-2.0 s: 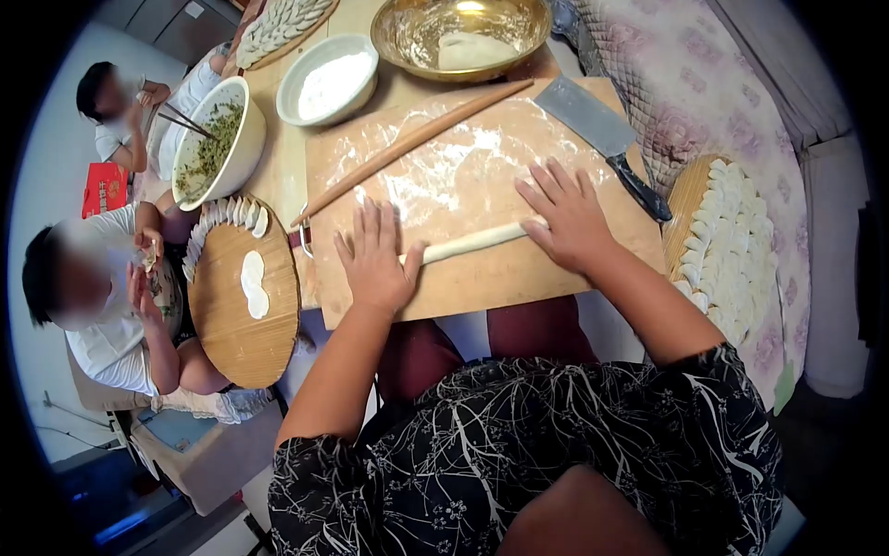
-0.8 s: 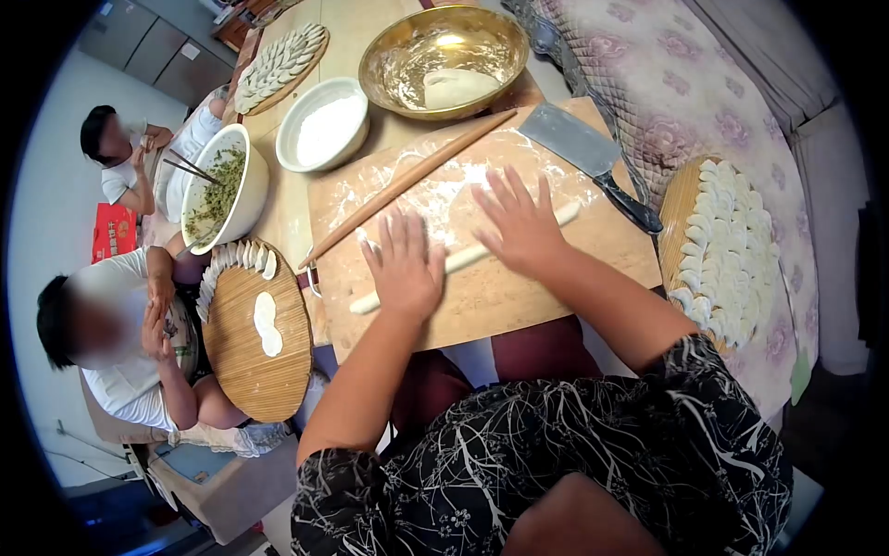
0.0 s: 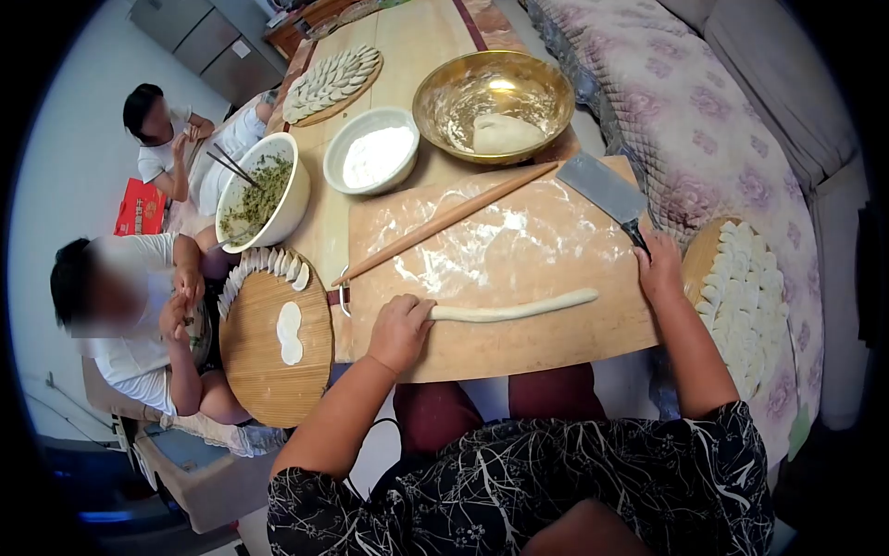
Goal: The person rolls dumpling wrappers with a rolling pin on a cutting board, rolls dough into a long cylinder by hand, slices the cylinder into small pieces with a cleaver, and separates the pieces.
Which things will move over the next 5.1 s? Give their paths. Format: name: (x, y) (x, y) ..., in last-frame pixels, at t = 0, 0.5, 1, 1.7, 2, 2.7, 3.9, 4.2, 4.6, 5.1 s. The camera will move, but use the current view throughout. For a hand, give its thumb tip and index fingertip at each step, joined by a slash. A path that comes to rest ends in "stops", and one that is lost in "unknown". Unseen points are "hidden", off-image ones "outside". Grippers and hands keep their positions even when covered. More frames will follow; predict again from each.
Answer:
long dough cylinder: (497, 314) (488, 313) (496, 313) (507, 308) (506, 309) (486, 287) (488, 284) (502, 338) (492, 284) (489, 276)
wooden rolling pin: (443, 221) (443, 221) (460, 211) (437, 202) stops
left hand: (429, 319)/(430, 299) (404, 332)/(407, 312) (375, 245)/(373, 235) (441, 285)/(433, 269) (492, 335)/(486, 298) (461, 275)/(434, 243) (417, 254)/(380, 233) (441, 356)/(425, 315) (418, 268)/(383, 241) (414, 261)/(377, 236)
right hand: (639, 252)/(641, 229) (577, 302)/(574, 283) (578, 298)/(574, 276) (644, 250)/(648, 227) (571, 292)/(573, 265) (484, 261)/(492, 217) (545, 233)/(552, 195) (573, 332)/(570, 291) (556, 236)/(561, 199) (547, 226)/(553, 188)

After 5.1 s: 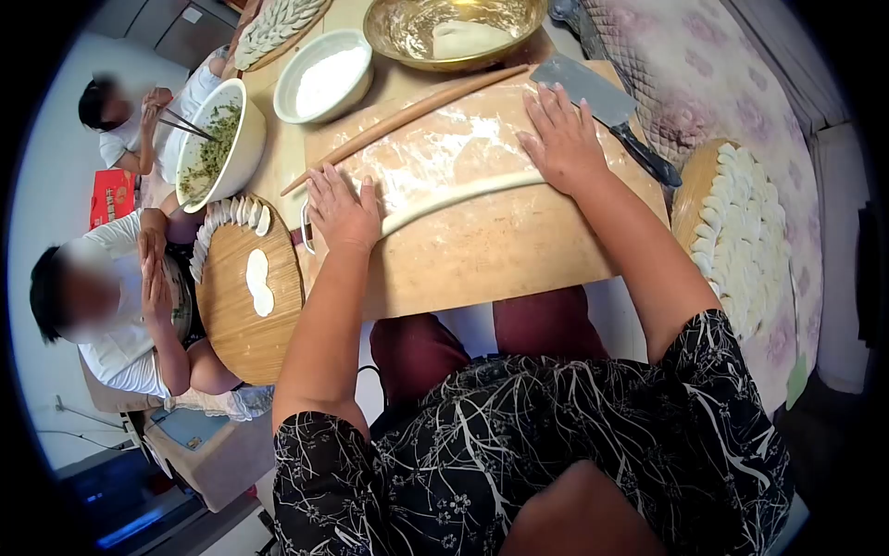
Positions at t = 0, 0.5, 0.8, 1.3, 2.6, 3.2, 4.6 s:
long dough cylinder: (460, 192) (479, 243) (466, 208) (463, 200) (480, 244) (455, 150) (473, 198)
left hand: (375, 183)/(332, 163) (489, 272)/(486, 227) (451, 187)/(428, 150) (426, 187)/(391, 151) (423, 283)/(403, 235) (402, 201)/(385, 168) (376, 236)/(356, 231)
right hand: (522, 132)/(527, 91) (486, 287)/(474, 231) (465, 186)/(458, 148) (473, 165)/(478, 122) (558, 245)/(548, 199) (516, 166)/(514, 130) (571, 172)/(595, 156)

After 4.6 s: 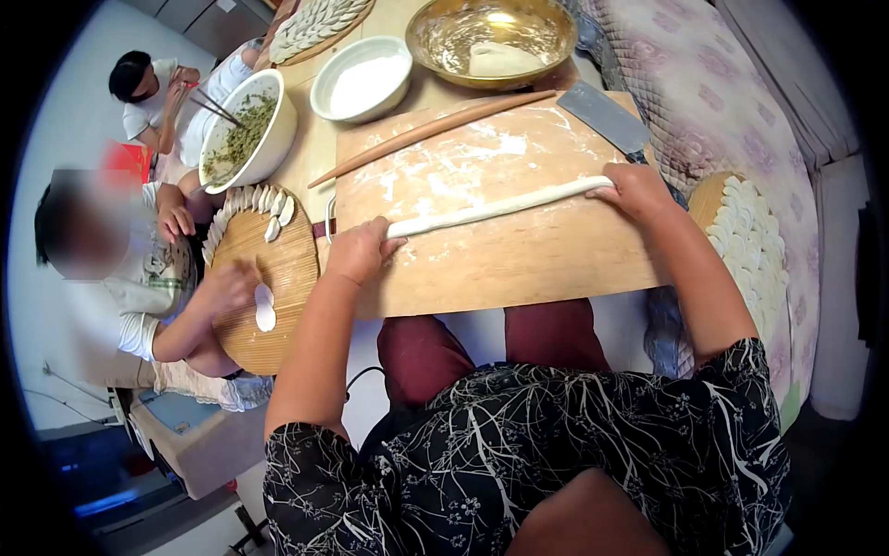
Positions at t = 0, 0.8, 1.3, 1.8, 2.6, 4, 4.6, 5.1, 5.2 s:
long dough cylinder: (497, 208) (488, 205) (476, 187) (502, 201) (460, 260) (450, 285) (447, 285) (436, 283) (435, 283)
cleaver with black handle: (615, 132) (615, 132) (615, 132) (615, 132) (615, 132) (546, 214) (529, 196) (528, 222) (526, 222)
left hand: (401, 236)/(381, 229) (471, 209)/(461, 199) (399, 196)/(388, 183) (463, 213)/(415, 170) (408, 276)/(420, 261) (533, 217)/(525, 209) (534, 221)/(527, 206) (518, 224)/(509, 211) (517, 223)/(510, 212)
right hand: (589, 192)/(611, 180) (475, 221)/(479, 200) (504, 200)/(523, 191) (495, 207)/(507, 193) (594, 174)/(598, 155) (590, 266)/(590, 250) (564, 231)/(570, 228) (576, 268)/(580, 257) (574, 270)/(579, 259)

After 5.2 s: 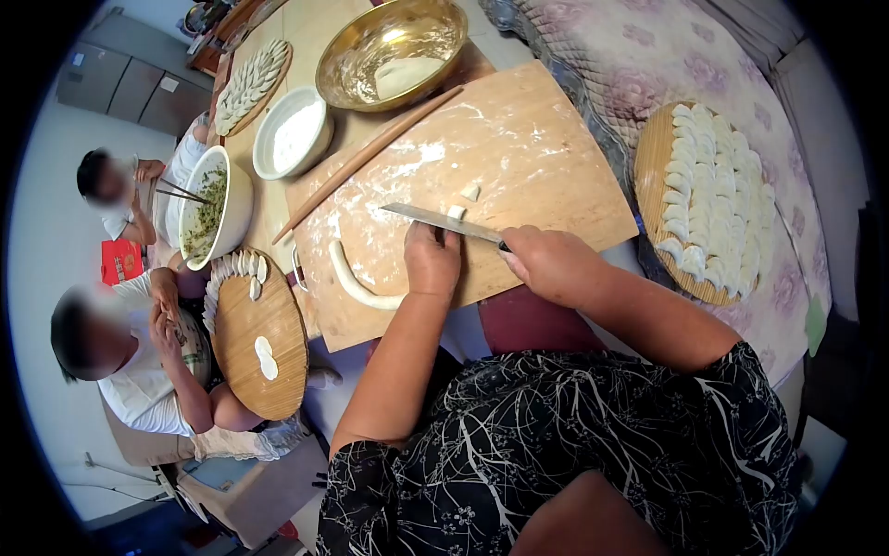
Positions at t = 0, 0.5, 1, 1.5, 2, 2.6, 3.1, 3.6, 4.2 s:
long dough cylinder: (392, 302) (388, 301) (388, 299) (387, 298) (383, 300) (379, 300) (384, 289) stops
cleaver with black handle: (450, 224) (427, 211) (445, 215) (448, 224) (440, 230) (423, 225) (431, 223) (427, 223) (427, 238)
left hand: (453, 225)/(444, 217) (452, 228)/(441, 220) (450, 229)/(439, 223) (455, 231)/(445, 222) (441, 235)/(429, 227) (440, 240)/(430, 230) (446, 232)/(436, 223) (449, 239)/(440, 229) (435, 241)/(425, 238)
right hand: (507, 256)/(513, 243) (481, 233)/(485, 228) (501, 248)/(510, 238) (501, 252)/(509, 245) (498, 261)/(506, 253) (472, 241)/(474, 232) (489, 253)/(495, 243) (479, 245)/(478, 236) (483, 266)/(490, 257)

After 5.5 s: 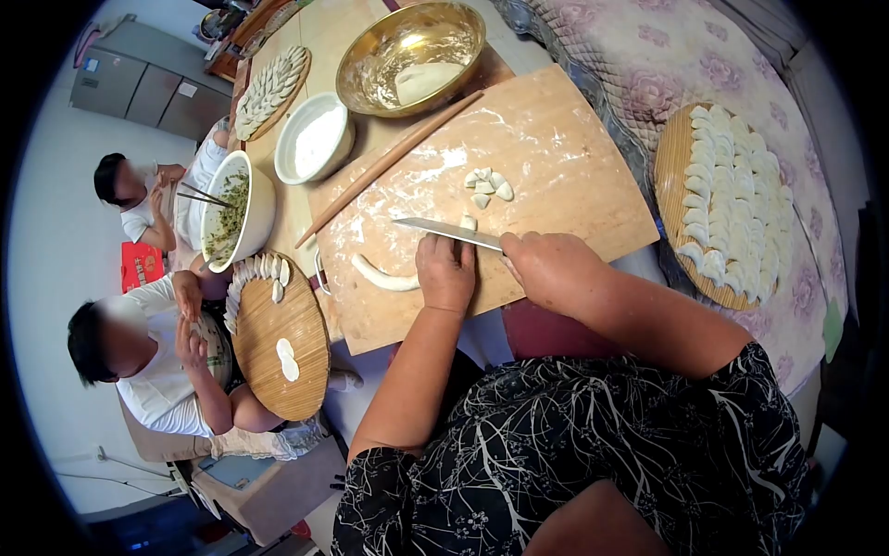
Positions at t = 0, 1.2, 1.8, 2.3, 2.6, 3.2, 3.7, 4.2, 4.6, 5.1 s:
cleaver with black handle: (458, 234) (431, 232) (435, 227) (441, 232) (436, 216) (426, 246) (422, 227) (432, 247) (433, 233) (419, 261)
left hand: (467, 239)/(456, 230) (449, 250)/(436, 240) (458, 245)/(444, 234) (459, 248)/(447, 238) (451, 250)/(439, 242) (446, 249)/(433, 244) (444, 261)/(431, 250) (454, 259)/(442, 252) (442, 260)/(429, 249) (439, 262)/(425, 258)
right hand: (527, 262)/(519, 250) (482, 253)/(479, 246) (495, 252)/(504, 245) (495, 254)/(491, 246) (490, 241)/(497, 234) (487, 263)/(487, 255) (480, 252)/(488, 243) (494, 269)/(490, 259) (476, 251)/(483, 244) (482, 278)/(479, 269)

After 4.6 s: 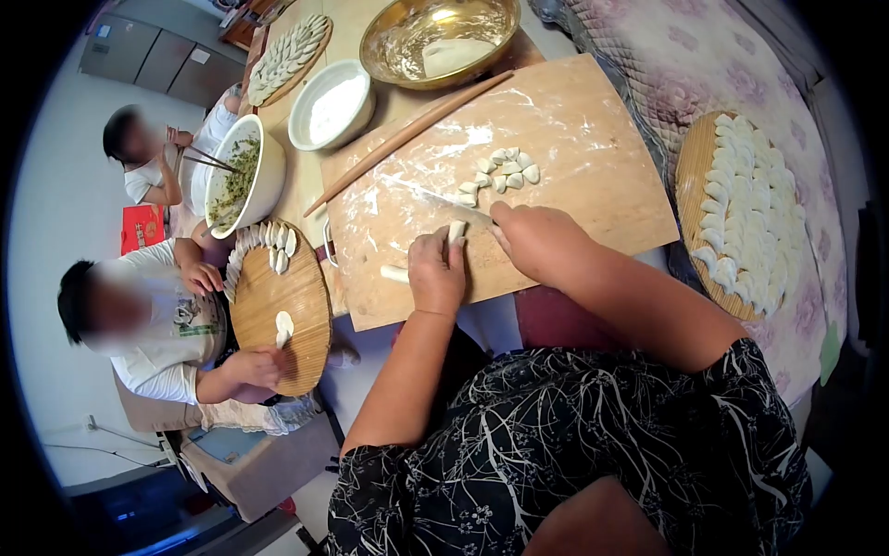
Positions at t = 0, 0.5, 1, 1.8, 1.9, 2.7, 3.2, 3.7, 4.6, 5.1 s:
cleaver with black handle: (456, 208) (439, 236) (439, 216) (433, 213) (432, 225) (416, 229) (419, 256) (416, 241) (405, 237) (404, 261)
left hand: (460, 238)/(447, 225) (457, 240)/(442, 235) (451, 251)/(438, 238) (449, 252)/(437, 241) (445, 251)/(432, 243) (441, 270)/(430, 254) (444, 264)/(432, 255) (431, 264)/(417, 257) (430, 278)/(418, 267) (438, 275)/(426, 264)
right hand: (499, 231)/(506, 225) (505, 260)/(501, 250) (493, 244)/(500, 235) (483, 238)/(488, 231) (484, 250)/(493, 241) (459, 245)/(468, 235) (468, 276)/(480, 263) (461, 264)/(472, 251) (441, 256)/(453, 242) (449, 276)/(461, 262)

